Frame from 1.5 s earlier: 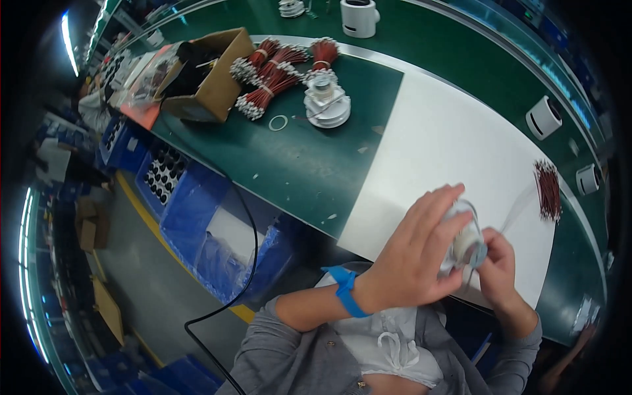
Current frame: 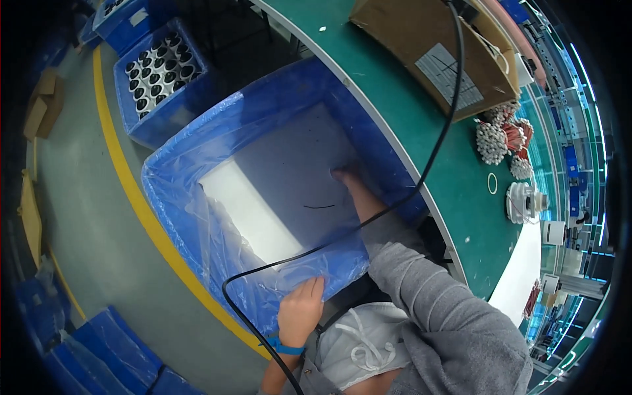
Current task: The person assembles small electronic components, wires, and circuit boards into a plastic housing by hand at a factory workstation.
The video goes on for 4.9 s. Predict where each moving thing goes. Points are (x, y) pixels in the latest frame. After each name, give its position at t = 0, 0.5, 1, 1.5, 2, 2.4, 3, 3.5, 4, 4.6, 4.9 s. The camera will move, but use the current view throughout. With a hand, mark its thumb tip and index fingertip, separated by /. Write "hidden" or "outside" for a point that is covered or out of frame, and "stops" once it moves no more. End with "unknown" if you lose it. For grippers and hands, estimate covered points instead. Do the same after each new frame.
white motor assembly with wire: (523, 202) (523, 202) (523, 202) (523, 202) (523, 202) (523, 202) (527, 196) (518, 307) (519, 296) (519, 290) (520, 288)
short dark wire: (319, 207) hidden hidden hidden hidden hidden hidden hidden (533, 308) (530, 310) (533, 305)
left hand: (319, 299)/(321, 280) (321, 298)/(322, 277) (317, 298)/(319, 278) (319, 295)/(323, 275) (316, 297)/(321, 275) (339, 300)/(341, 280) (529, 305)/(540, 290) (537, 317)/(551, 298) (533, 311)/(540, 295) (535, 304)/(539, 286) (535, 303)/(539, 283)
right hand: (331, 168)/(348, 163) (309, 199)/(312, 195) (307, 183)/(306, 171) (333, 165)/(335, 163) (350, 222)/(351, 220) (380, 289)/(381, 281) (542, 234)/(546, 203) (529, 330)/(533, 299) (537, 314)/(535, 311) (530, 311)/(531, 308) (529, 309)/(532, 308)

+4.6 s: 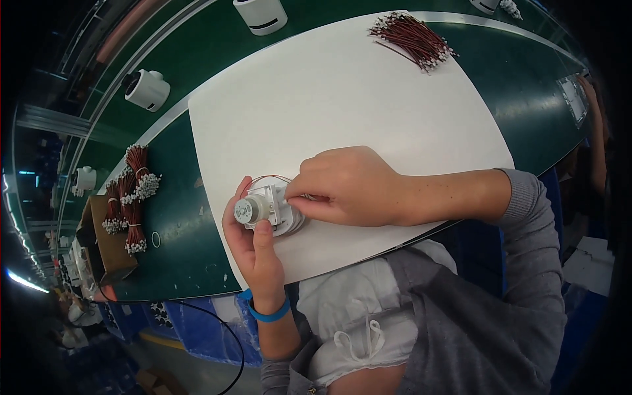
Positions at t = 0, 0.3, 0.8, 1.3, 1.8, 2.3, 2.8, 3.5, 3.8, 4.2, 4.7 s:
white motor assembly with wire: (267, 207) (263, 206) (264, 207) (273, 201) (275, 192) (268, 202) (225, 260) (207, 285) (216, 252) (206, 249) hidden
short dark wire: (308, 197) (284, 201) (287, 198) (290, 195) hidden hidden hidden hidden hidden hidden hidden
left hand: (261, 219)/(239, 190) (259, 218)/(236, 187) (264, 216)/(232, 182) (274, 210)/(236, 179) (285, 195)/(259, 164) (240, 304)/(201, 286) (247, 337)/(225, 324) (226, 346)/(213, 335) (222, 340)/(211, 329) (221, 341)/(209, 329) (223, 337)/(215, 327)
right hand: (303, 204)/(300, 197) (297, 205)/(295, 199) (293, 206)/(296, 202) (300, 202)/(297, 196) (320, 188)/(326, 179) (302, 232)/(253, 166) (258, 365)/(232, 361) (201, 310)/(191, 298) (207, 270)/(200, 257) (198, 268)/(191, 259) (198, 325)/(193, 314)

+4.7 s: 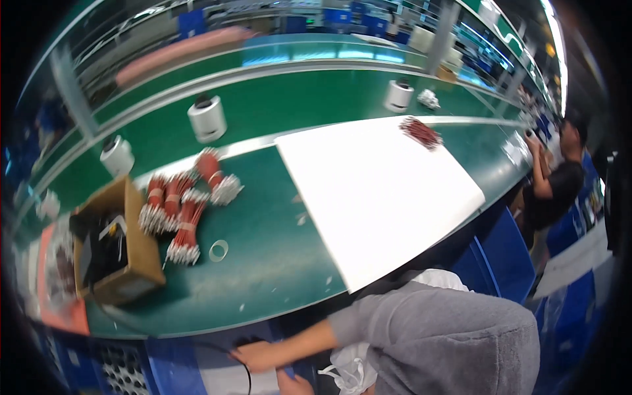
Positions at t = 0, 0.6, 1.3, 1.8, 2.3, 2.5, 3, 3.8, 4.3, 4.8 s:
white motor assembly with wire: (429, 99) (429, 99) (402, 102) (419, 181) (425, 179) (424, 176) stops
left hand: (296, 375)/(279, 368) (437, 208)/(429, 196) (423, 194)/(409, 183) (424, 206)/(394, 173) (436, 187)/(415, 166) (434, 183)/(416, 164) (433, 183)/(415, 167) (427, 186)/(410, 171) (428, 191)/(415, 170) (425, 184)/(409, 172)
right hand: (250, 372)/(236, 362) (466, 112)/(461, 100) (420, 115)/(401, 91) (443, 122)/(440, 119) (428, 126)/(426, 125) (430, 121)/(429, 120) (441, 108)/(437, 110) (442, 174)/(438, 177) (436, 173)/(434, 179) (440, 167)/(436, 174)

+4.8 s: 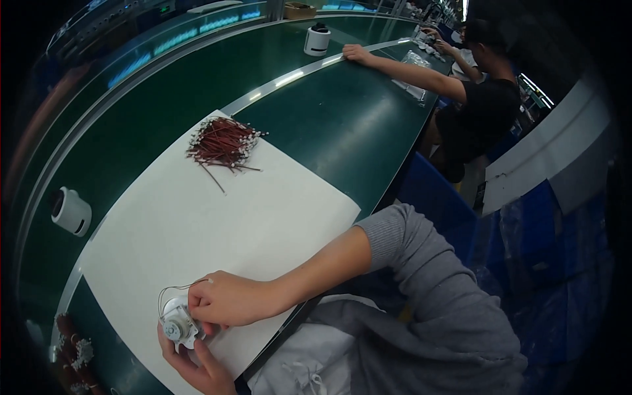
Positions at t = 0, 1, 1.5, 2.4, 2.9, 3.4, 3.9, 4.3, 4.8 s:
white motor assembly with wire: (182, 323) (209, 323) outside outside hidden hidden hidden hidden hidden
left hand: (189, 341)/(163, 327) (203, 379)/(169, 363) outside outside (167, 386)/(153, 385) (181, 387)/(169, 380) outside outside/(136, 374) outside
right hand: (193, 316)/(201, 316) (231, 339)/(189, 303) outside outside (271, 367)/(261, 297) (214, 338)/(200, 282) (207, 371)/(173, 358) (196, 357)/(163, 338) (193, 357)/(157, 330)

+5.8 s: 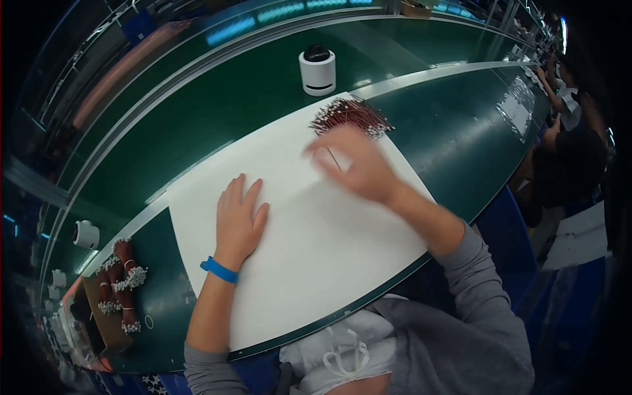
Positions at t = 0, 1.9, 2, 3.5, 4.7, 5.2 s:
loose bunch of red and black wires: (351, 118) (351, 118) (351, 118) (348, 110) (358, 108) (372, 111)
right hand: (315, 172)/(317, 152) (365, 103)/(372, 71) (361, 108)/(364, 78) (352, 132)/(371, 91) (360, 127)/(370, 90) (377, 125)/(381, 113)

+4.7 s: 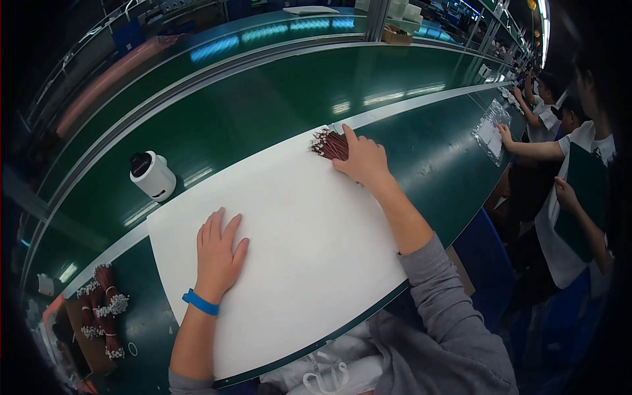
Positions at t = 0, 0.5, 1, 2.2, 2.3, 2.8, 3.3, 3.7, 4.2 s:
loose bunch of red and black wires: (336, 145) (348, 148) (377, 132) (354, 143) (362, 143) (340, 152) (346, 144) (341, 150) (353, 159)
right hand: (337, 165)/(347, 128) (353, 162)/(357, 150) (369, 130)/(366, 120) (336, 150)/(341, 135) (338, 149)/(345, 132) (329, 164)/(332, 139) (331, 159)/(332, 142) (332, 167)/(331, 152) (365, 177)/(360, 159)

